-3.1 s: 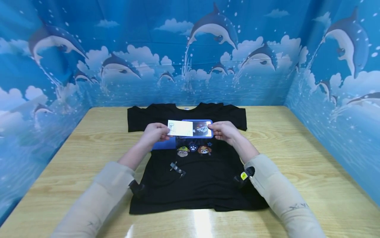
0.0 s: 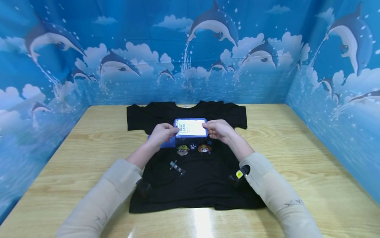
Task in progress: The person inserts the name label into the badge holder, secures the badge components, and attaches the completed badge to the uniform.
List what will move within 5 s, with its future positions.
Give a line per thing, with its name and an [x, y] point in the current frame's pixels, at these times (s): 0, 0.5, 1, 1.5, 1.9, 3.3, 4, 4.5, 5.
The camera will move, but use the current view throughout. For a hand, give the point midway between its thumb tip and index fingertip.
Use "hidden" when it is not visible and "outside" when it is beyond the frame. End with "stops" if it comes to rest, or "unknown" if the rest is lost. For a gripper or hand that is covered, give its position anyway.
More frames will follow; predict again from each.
blue badge back cover: [164, 142] [164, 142] [164, 142] [164, 142] [164, 142] [161, 142] [160, 141] [157, 140] [154, 136]
left hand: [177, 131] [177, 132] [177, 132] [170, 128] [160, 129] [149, 138] [146, 138] [143, 134] [140, 130]

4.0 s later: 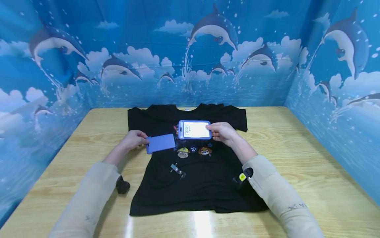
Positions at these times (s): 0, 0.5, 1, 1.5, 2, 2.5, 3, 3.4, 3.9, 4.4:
blue badge back cover: [161, 143] [158, 142] [155, 138] [160, 136] [163, 135] [165, 134] [165, 130] [162, 127] [165, 128] [170, 129]
left hand: [147, 140] [144, 136] [141, 132] [146, 129] [149, 128] [152, 126] [151, 122] [148, 120] [151, 120] [156, 121]

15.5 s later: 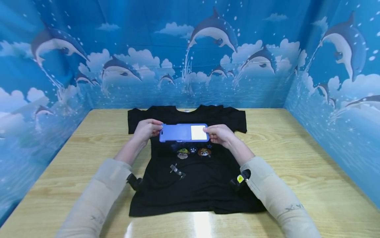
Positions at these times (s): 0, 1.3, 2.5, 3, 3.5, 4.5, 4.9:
blue badge back cover: [175, 133] [178, 133] [181, 133] [182, 133] [184, 134] [186, 134] [187, 134]
left hand: [162, 125] [164, 129] [166, 128] [168, 128] [169, 129] stops

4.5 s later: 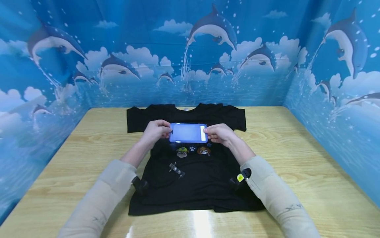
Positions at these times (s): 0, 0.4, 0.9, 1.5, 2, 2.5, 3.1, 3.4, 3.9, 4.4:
left hand: [171, 128] [171, 128] [171, 129] [172, 130] [172, 130] [172, 130] [175, 130] stops

